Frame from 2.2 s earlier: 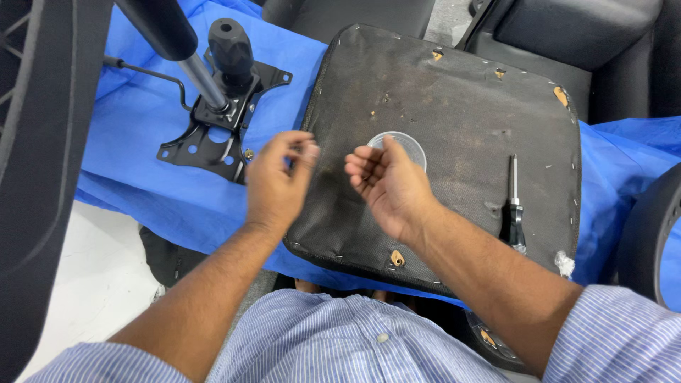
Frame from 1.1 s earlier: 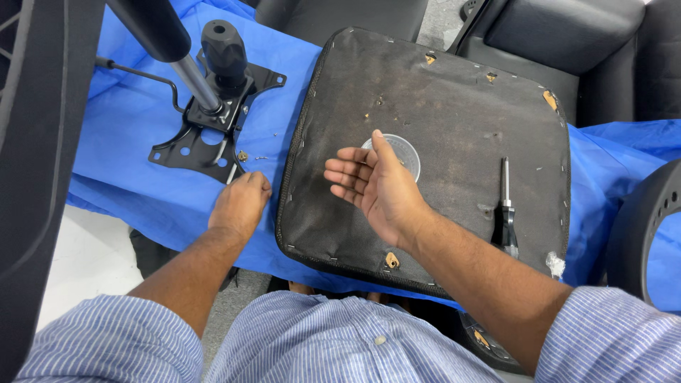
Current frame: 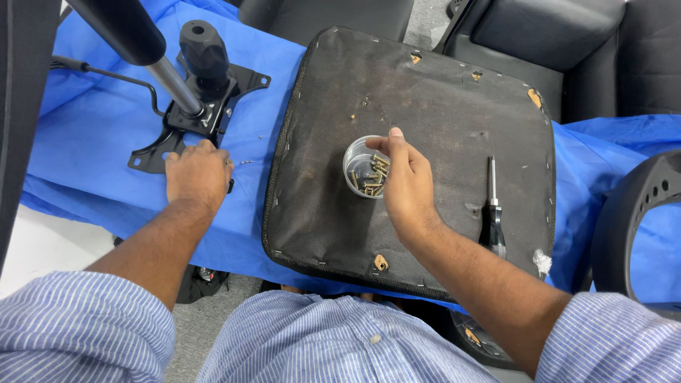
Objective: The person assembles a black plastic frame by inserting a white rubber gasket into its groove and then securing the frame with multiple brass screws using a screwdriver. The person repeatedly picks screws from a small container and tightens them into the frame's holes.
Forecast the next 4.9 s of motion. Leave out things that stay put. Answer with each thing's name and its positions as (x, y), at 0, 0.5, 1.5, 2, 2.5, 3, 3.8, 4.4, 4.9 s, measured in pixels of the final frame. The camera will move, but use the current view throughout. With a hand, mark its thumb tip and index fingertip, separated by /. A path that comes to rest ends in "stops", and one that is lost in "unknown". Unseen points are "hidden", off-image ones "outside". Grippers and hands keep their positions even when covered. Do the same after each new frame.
small brass screw: (228, 162) (299, 136) hidden hidden hidden hidden hidden hidden hidden
left hand: (230, 168)/(225, 159) (302, 143)/(298, 137) (247, 166)/(245, 162) (310, 142)/(307, 137) (241, 159)/(234, 150) (250, 161)/(249, 157) (288, 133)/(284, 132) (236, 142)/(237, 126) (240, 133)/(244, 130)
right hand: (398, 134)/(367, 149) (375, 132)/(354, 143) (408, 127)/(374, 138) (390, 127)/(358, 146) (405, 123)/(361, 144) (405, 128)/(362, 144) (391, 131)/(362, 155) (362, 149)/(348, 147) (361, 158)/(360, 153)

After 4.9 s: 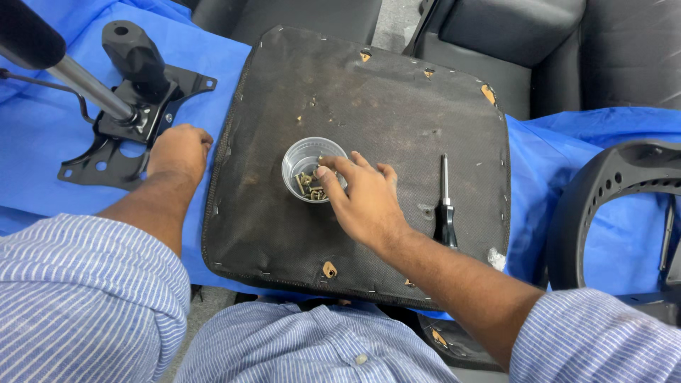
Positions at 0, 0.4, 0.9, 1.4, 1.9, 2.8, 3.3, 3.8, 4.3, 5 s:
clear plastic cup of brass screws: (313, 170) (313, 170) (313, 170) (313, 170) (313, 170) (313, 170) (313, 170) (310, 176) (293, 120) (296, 123)
black-handled screwdriver: (445, 207) (445, 207) (445, 207) (445, 207) (445, 230) (457, 245) stops
black plastic armrest frame: (596, 187) (596, 187) (596, 187) (596, 187) (596, 187) (667, 211) (649, 197) (595, 148) (432, 167) (382, 169)
left hand: (204, 147)/(209, 144) (203, 141)/(198, 130) (285, 170)/(281, 160) (188, 115)/(227, 135) (236, 169)/(225, 166) (441, 276)/(439, 258) (325, 221)/(307, 217) (293, 190)/(278, 176) (275, 132)/(271, 120) (354, 202)/(327, 199)
right hand: (324, 174)/(326, 167) (329, 164)/(329, 163) (341, 161)/(341, 166) (355, 159)/(352, 158) (428, 183)/(446, 171) (539, 236)/(597, 229) (531, 234)/(564, 246) (471, 215)/(505, 215) (361, 252)/(390, 243) (346, 264)/(378, 246)

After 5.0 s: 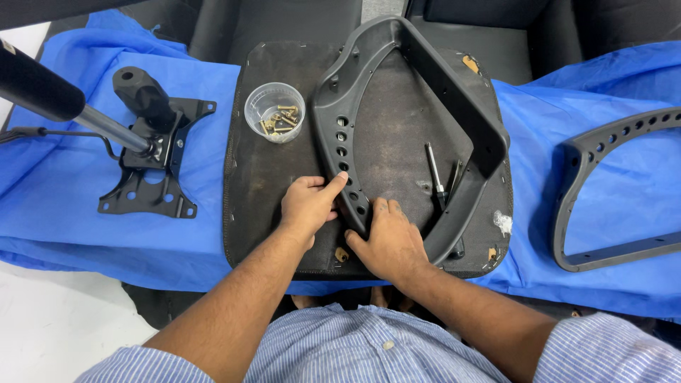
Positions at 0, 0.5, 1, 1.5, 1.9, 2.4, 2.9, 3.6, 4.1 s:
black-handled screwdriver: (439, 194) (439, 194) (439, 194) (439, 194) (433, 195) (431, 166) (435, 160) (425, 178) (398, 204)
black plastic armrest frame: (338, 128) (339, 125) (343, 125) (344, 122) (343, 123) (349, 129) (349, 129) (347, 131) (358, 138)
left hand: (344, 176)/(324, 181) (352, 183)/(351, 189) (350, 181)/(352, 187) (352, 169)/(352, 176) (354, 176)/(355, 181) (359, 184)/(356, 185) (360, 186)/(357, 186) (357, 188)/(354, 187) (360, 201)/(359, 195)
right hand: (347, 234)/(377, 214) (388, 182)/(391, 189) (341, 237)/(367, 217) (353, 231)/(373, 213) (417, 182)/(428, 158) (416, 160)/(419, 149) (427, 141)/(420, 136) (395, 166)/(394, 175) (366, 193)/(365, 200)

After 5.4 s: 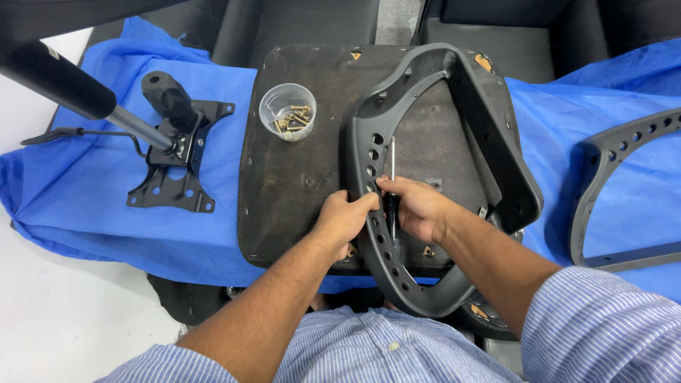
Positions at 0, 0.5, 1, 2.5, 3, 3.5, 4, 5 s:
black-handled screwdriver: (392, 194) (389, 184) (391, 174) (386, 168) (387, 170) (395, 172) (399, 158) (416, 165)
black plastic armrest frame: (370, 147) (368, 143) (355, 132) (350, 135) (353, 134) (352, 140) (359, 129) (435, 189)
white curved gasket strip: hidden (390, 219) (388, 128) (422, 265) (423, 267) hidden hidden (585, 150)
left hand: (377, 202)/(375, 204) (373, 194)/(356, 196) (363, 194)/(356, 188) (356, 198)/(351, 190) (357, 197)/(350, 190) (358, 195)/(354, 193) (368, 189)/(360, 180) (318, 92)/(320, 102)
right hand: (381, 178)/(376, 186) (387, 159)/(372, 173) (377, 159)/(369, 163) (370, 150)/(358, 151) (372, 144)/(370, 150) (380, 152)/(374, 158) (362, 124)/(396, 124) (418, 222)/(426, 144)

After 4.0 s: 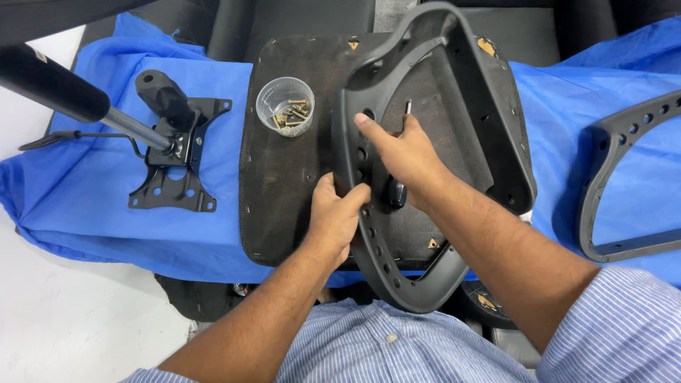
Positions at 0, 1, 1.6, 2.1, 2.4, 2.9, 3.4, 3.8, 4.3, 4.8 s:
black-handled screwdriver: (401, 160) (419, 162) stops
black plastic armrest frame: (360, 128) (439, 186) (480, 156) (486, 97) (511, 67) (471, 124) (420, 86) (423, 81) (417, 79) (413, 83)
white curved gasket strip: hidden (594, 144) (407, 124) (505, 54) (492, 51) (471, 46) (423, 92) (424, 90) (417, 87) (414, 92)
left hand: (370, 188)/(362, 179) (317, 91)/(320, 100) (330, 135)/(350, 102) (340, 105)/(349, 71) (362, 109)/(363, 74) (388, 180)/(382, 137) (318, 228)/(345, 202) (302, 231)/(326, 191) (332, 200)/(318, 181) (333, 200)/(313, 177)
right hand: (362, 122)/(397, 121) (422, 221)/(428, 141) (489, 174)/(450, 124) (504, 115)/(558, 27) outside/(639, 16) (609, 117)/(548, 132) (548, 143)/(528, 151) (538, 144)/(530, 151) (536, 141)/(528, 147) (534, 147)/(522, 156)

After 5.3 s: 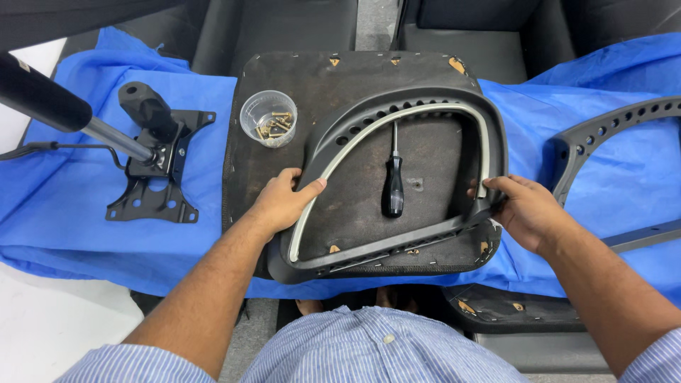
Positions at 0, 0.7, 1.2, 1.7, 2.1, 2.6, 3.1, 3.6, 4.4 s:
black plastic armrest frame: (381, 110) (379, 116) (381, 117) (384, 120) (385, 124) (386, 124) (384, 129) stops
white curved gasket strip: (383, 119) (390, 124) (393, 125) (399, 128) (399, 136) (401, 134) (403, 140) stops
left hand: (322, 184)/(295, 174) (355, 166)/(369, 134) (339, 168)/(368, 140) (364, 151)/(378, 130) (370, 151)/(381, 129) (372, 150)/(383, 132) (376, 152)/(387, 137) (379, 153)/(382, 144) (376, 152)/(385, 144)
right hand: (490, 179)/(478, 180) (484, 180)/(472, 187) (481, 188)/(474, 190) (478, 170)/(469, 182) (480, 163)/(467, 181) (466, 166)/(462, 182) (462, 162)/(461, 178) (462, 161)/(469, 177) (460, 182)/(464, 142)

